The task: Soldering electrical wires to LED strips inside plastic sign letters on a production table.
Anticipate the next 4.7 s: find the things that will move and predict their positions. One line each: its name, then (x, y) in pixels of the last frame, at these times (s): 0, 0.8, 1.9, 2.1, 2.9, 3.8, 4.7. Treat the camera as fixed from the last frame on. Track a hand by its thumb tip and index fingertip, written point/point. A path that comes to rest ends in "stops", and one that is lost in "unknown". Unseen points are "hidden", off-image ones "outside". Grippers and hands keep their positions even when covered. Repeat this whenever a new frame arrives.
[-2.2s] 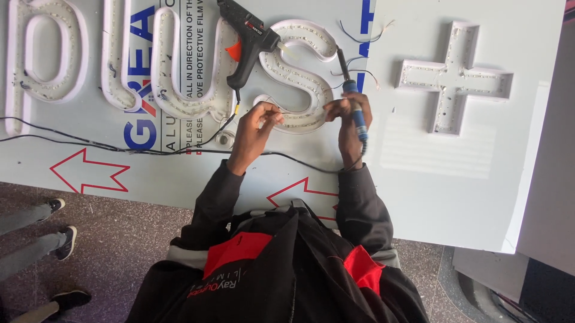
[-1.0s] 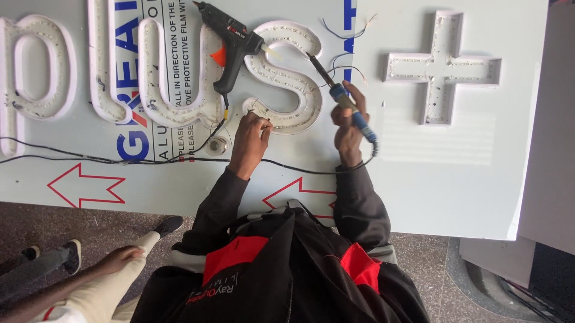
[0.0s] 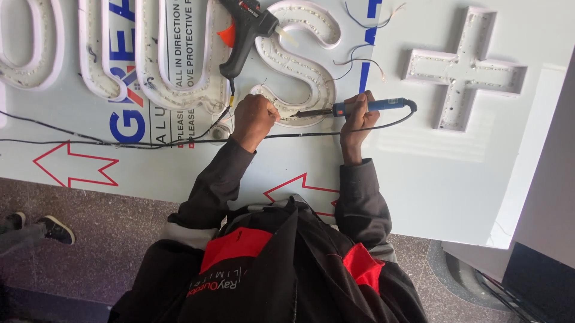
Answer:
blue soldering iron: (350, 109) (343, 108) (344, 110) (343, 110) (348, 114) (346, 112) (409, 99)
short thin wire: (267, 86) (267, 89) (267, 90) (267, 89) (268, 90) (268, 89) (256, 102)
left hand: (274, 117)/(278, 118) (278, 117)/(280, 121) (279, 119)/(280, 121) (279, 119)/(280, 121) (278, 119)/(280, 123) (279, 120)/(279, 124) (346, 72)/(342, 78)
right hand: (362, 94)/(346, 104) (358, 93)/(342, 103) (361, 94)/(344, 105) (361, 94)/(344, 105) (368, 99)/(349, 108) (365, 99)/(346, 107) (414, 106)/(415, 91)

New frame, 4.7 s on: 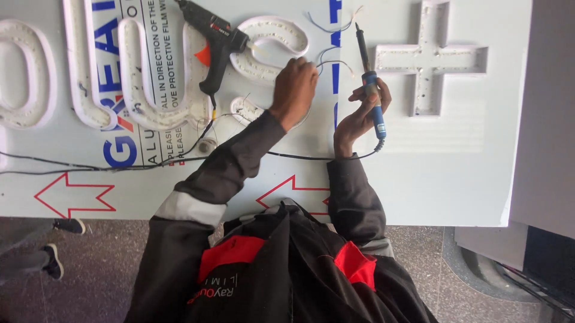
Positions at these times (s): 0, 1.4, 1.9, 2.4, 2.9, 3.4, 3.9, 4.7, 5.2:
blue soldering iron: (372, 90) (306, 108) (304, 111) (304, 111) (304, 111) (305, 110) (305, 110) (304, 110) (319, 104)
short thin wire: (323, 54) (243, 103) stops
left hand: (315, 76)/(312, 82) (238, 108)/(238, 107) (242, 107)/(242, 107) (239, 106)/(239, 106) (239, 105)/(240, 105) (239, 106)/(240, 105) (237, 105)/(238, 104) (237, 107)/(237, 105) (234, 109)/(235, 109)
right hand: (377, 95)/(376, 81) (312, 104)/(307, 101) (312, 107)/(306, 105) (313, 107)/(306, 106) (313, 107)/(307, 106) (314, 107)/(307, 105) (314, 107)/(307, 105) (311, 106)/(304, 104) (331, 102)/(322, 99)

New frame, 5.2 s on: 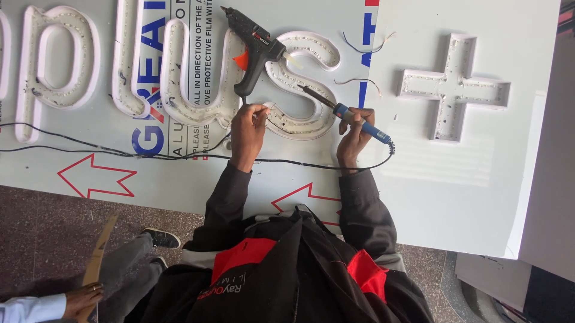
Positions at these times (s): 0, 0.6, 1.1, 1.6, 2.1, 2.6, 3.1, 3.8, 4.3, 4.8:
blue soldering iron: (348, 115) (348, 127) stops
short thin wire: (272, 107) (286, 130) (289, 132) stops
left hand: (266, 110)/(266, 110) (283, 128)/(283, 127) (286, 130)/(284, 131) stops
right hand: (360, 114)/(351, 110) (364, 116)/(352, 122) stops

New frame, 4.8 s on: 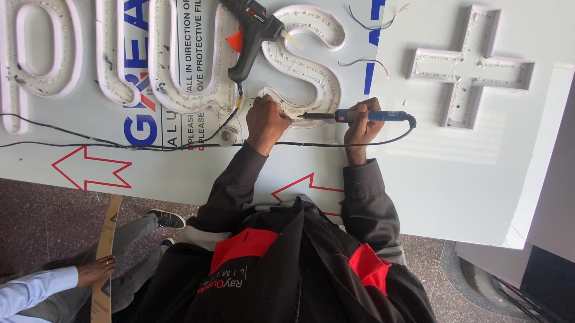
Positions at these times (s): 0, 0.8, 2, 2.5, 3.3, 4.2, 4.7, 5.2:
blue soldering iron: (350, 116) (356, 125) (531, 152) (498, 122) (496, 126) hidden hidden hidden
short thin wire: (293, 119) (276, 131) stops
solder spool with orange label: (229, 135) hidden (161, 162) (408, 60) (379, 98) stops
left hand: (287, 119)/(284, 121) (253, 123)/(246, 118) (120, 148)/(153, 134) (401, 44)/(400, 51) (315, 128)/(306, 117) outside outside (9, 125)/outside
right hand: (366, 104)/(356, 110) (370, 115)/(360, 119) (511, 134)/(523, 141) (478, 118)/(491, 114) (477, 123)/(480, 125) unknown

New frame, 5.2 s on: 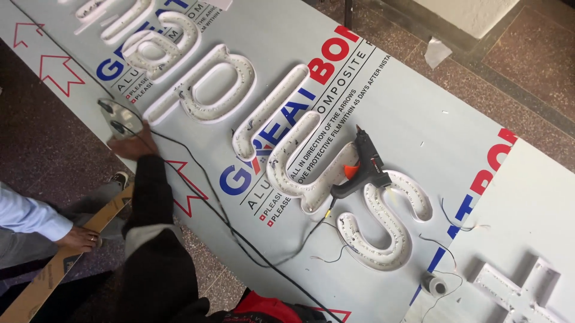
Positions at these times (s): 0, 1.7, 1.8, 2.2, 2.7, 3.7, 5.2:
left hand: (147, 116)/(111, 130) (295, 190)/(313, 188) (357, 249)/(372, 242) outside (525, 295)/(520, 293) (502, 303)/(498, 303) (489, 291)/(486, 291)
right hand: (531, 288)/(518, 274) outside outside outside outside outside outside

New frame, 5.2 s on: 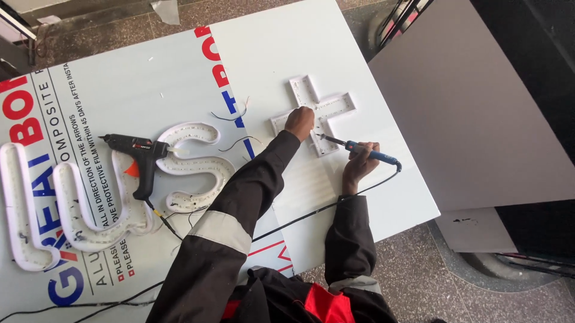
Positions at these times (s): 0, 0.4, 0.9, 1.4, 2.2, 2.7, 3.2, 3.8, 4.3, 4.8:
blue soldering iron: (358, 149) (357, 148) (356, 148) (354, 148) (343, 153) (346, 156) stops
right hand: (372, 141)/(359, 144) (372, 140)/(359, 145) (371, 140)/(358, 145) (369, 139)/(356, 144) (351, 145)/(345, 152) (355, 149)/(347, 153) stops

